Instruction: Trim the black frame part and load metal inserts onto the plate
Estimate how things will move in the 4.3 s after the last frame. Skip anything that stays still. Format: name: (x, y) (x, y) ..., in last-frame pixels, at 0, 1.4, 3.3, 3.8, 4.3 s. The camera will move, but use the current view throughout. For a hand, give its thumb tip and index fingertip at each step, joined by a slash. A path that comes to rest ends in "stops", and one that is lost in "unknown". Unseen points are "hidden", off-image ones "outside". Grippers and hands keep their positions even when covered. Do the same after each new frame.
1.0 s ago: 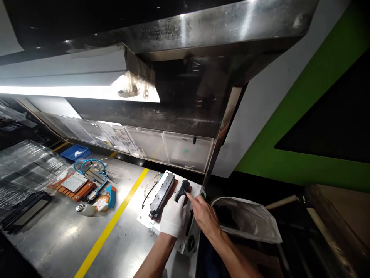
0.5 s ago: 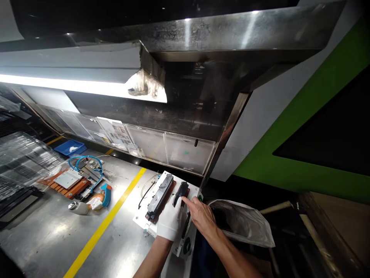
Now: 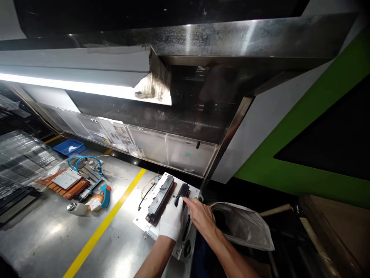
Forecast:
slim silver metal tool: hidden (212, 216) (203, 223) (216, 213) hidden
left hand: (177, 210)/(180, 199) (177, 218)/(177, 207) (173, 223)/(174, 212) (162, 215)/(162, 204) unknown
right hand: (192, 204)/(183, 199) (214, 219)/(209, 211) (199, 205)/(196, 208) (211, 210)/(206, 205) (177, 197)/(168, 188)

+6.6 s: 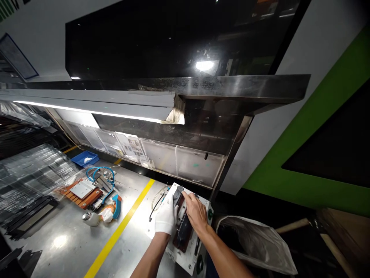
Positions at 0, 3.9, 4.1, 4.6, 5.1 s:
right hand: (191, 202)/(183, 193) outside unknown

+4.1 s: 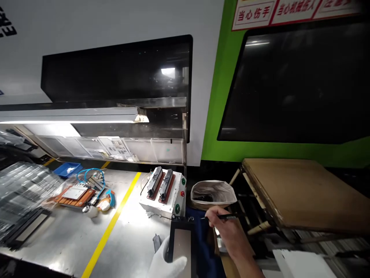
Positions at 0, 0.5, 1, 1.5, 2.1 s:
black rectangular frame part: (182, 247) (187, 261) (190, 271) (186, 268) (180, 260)
black pen-shaped trimming knife: (221, 217) (225, 219) (210, 226) (236, 247) outside
left hand: (182, 255)/(176, 234) (189, 277)/(185, 247) outside/(187, 256) (190, 272)/(182, 248) (179, 243)/(174, 234)
right hand: (207, 210)/(209, 222) (207, 214)/(210, 226) (193, 223)/(194, 234) (216, 236)/(212, 239) outside

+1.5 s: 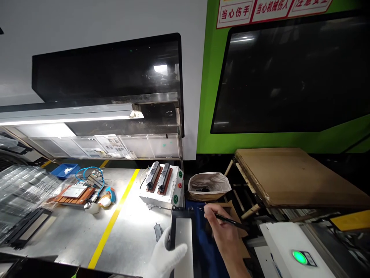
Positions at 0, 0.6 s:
black rectangular frame part: (183, 241) (178, 235)
black pen-shaped trimming knife: (224, 219) outside
left hand: (186, 242)/(179, 227) (176, 221)/(172, 215)
right hand: (207, 211)/(204, 215) outside

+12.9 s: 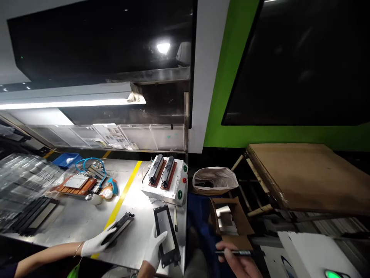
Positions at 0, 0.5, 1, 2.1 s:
black rectangular frame part: hidden (190, 251) hidden (184, 231)
black pen-shaped trimming knife: hidden (231, 219) (225, 227) outside

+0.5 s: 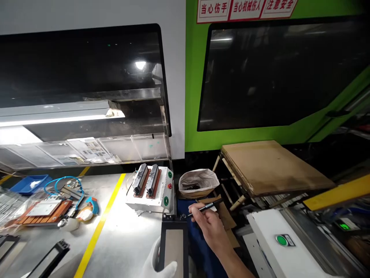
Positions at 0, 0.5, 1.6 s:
black rectangular frame part: (174, 247) hidden (167, 229)
black pen-shaped trimming knife: (203, 208) (198, 215) outside
right hand: (194, 208)/(190, 213) (190, 214)/(187, 221) (211, 263)/(207, 260)

